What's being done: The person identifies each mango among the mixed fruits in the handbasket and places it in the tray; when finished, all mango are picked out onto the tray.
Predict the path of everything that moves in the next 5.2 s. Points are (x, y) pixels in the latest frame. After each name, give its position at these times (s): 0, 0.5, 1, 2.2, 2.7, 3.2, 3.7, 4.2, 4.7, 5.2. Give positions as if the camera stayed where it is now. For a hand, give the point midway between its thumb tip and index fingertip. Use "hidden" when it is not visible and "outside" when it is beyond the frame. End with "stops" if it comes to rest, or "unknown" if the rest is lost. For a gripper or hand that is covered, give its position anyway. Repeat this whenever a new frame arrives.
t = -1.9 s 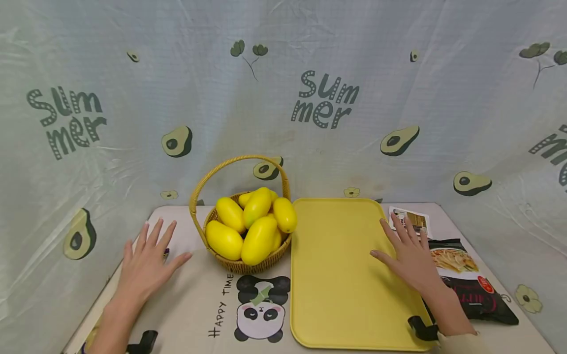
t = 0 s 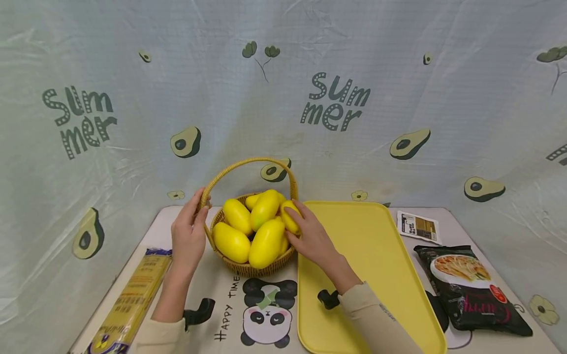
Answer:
yellow mango: (290, 216) (299, 214) (322, 218) (306, 215) stops
yellow mango: (267, 243) (267, 243) (267, 243) (267, 243) (267, 243) (267, 243) (267, 243) (262, 246) (271, 242) (314, 223)
right hand: (281, 221) (294, 218) (319, 218) (300, 220) (304, 218) (283, 220) (253, 245) (249, 252) (258, 249) (302, 226)

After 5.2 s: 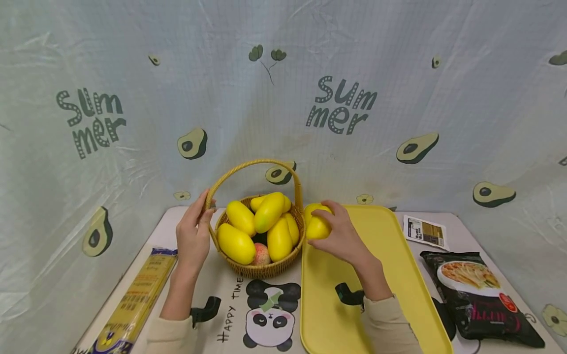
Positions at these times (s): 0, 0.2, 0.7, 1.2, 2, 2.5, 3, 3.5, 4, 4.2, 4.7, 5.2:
yellow mango: (319, 225) (330, 228) (336, 232) (335, 224) (336, 221) stops
yellow mango: (269, 211) (269, 211) (269, 211) (269, 211) (269, 211) (269, 211) (269, 211) (267, 214) (271, 215) (281, 214) (293, 214) (302, 215)
right hand: (307, 229) (318, 233) (326, 234) (330, 226) (330, 221) (311, 218) (275, 216) (256, 220) (264, 218) (272, 216) (284, 214) (295, 217)

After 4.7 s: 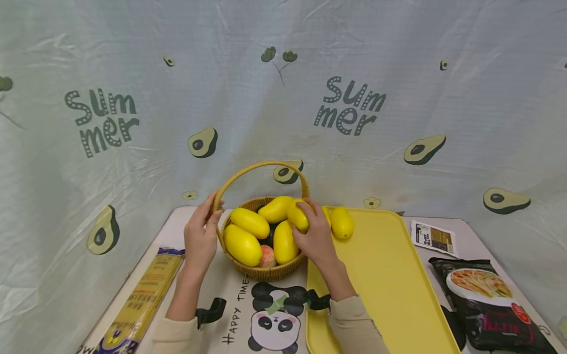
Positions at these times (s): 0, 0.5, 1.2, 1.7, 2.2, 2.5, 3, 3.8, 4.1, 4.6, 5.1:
yellow mango: (299, 215) (308, 217) (343, 214) (369, 214) (366, 226) stops
right hand: (291, 215) (302, 218) (337, 215) (363, 214) (361, 225) (360, 227) (362, 224) (351, 219) (335, 215) (291, 229) (253, 249)

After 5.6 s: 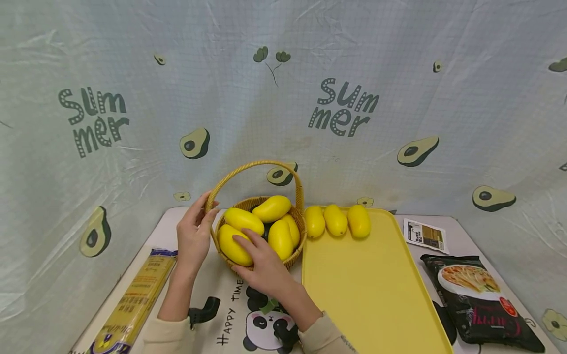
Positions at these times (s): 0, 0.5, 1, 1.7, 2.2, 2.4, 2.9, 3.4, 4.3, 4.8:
yellow mango: (236, 245) (238, 245) (252, 236) (296, 220) (332, 210) (348, 208) (374, 213) (383, 221) stops
right hand: (229, 252) (235, 250) (250, 241) (293, 224) (329, 213) (345, 211) (372, 215) (382, 221) stops

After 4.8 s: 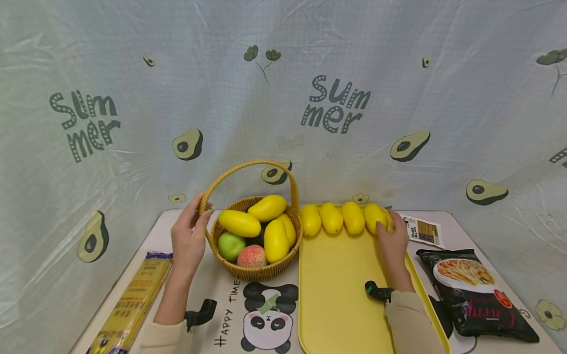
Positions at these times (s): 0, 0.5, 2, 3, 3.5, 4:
yellow mango: (276, 240) (276, 240) (273, 240) (279, 227) (297, 230) (312, 248)
right hand: (380, 215) (357, 206) (264, 229) (271, 222) (289, 220) (303, 238)

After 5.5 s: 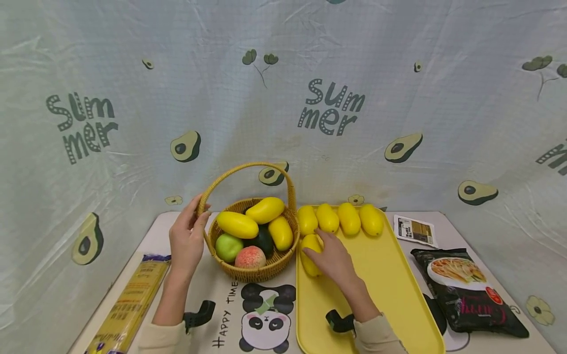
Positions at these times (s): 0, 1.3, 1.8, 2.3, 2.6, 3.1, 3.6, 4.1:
yellow mango: (237, 224) (235, 225) (235, 225) (243, 228) (259, 229) (285, 229) (317, 231) (337, 244)
right hand: (306, 240) (235, 226) (231, 225) (243, 228) (257, 228) (281, 228) (314, 230) (335, 241)

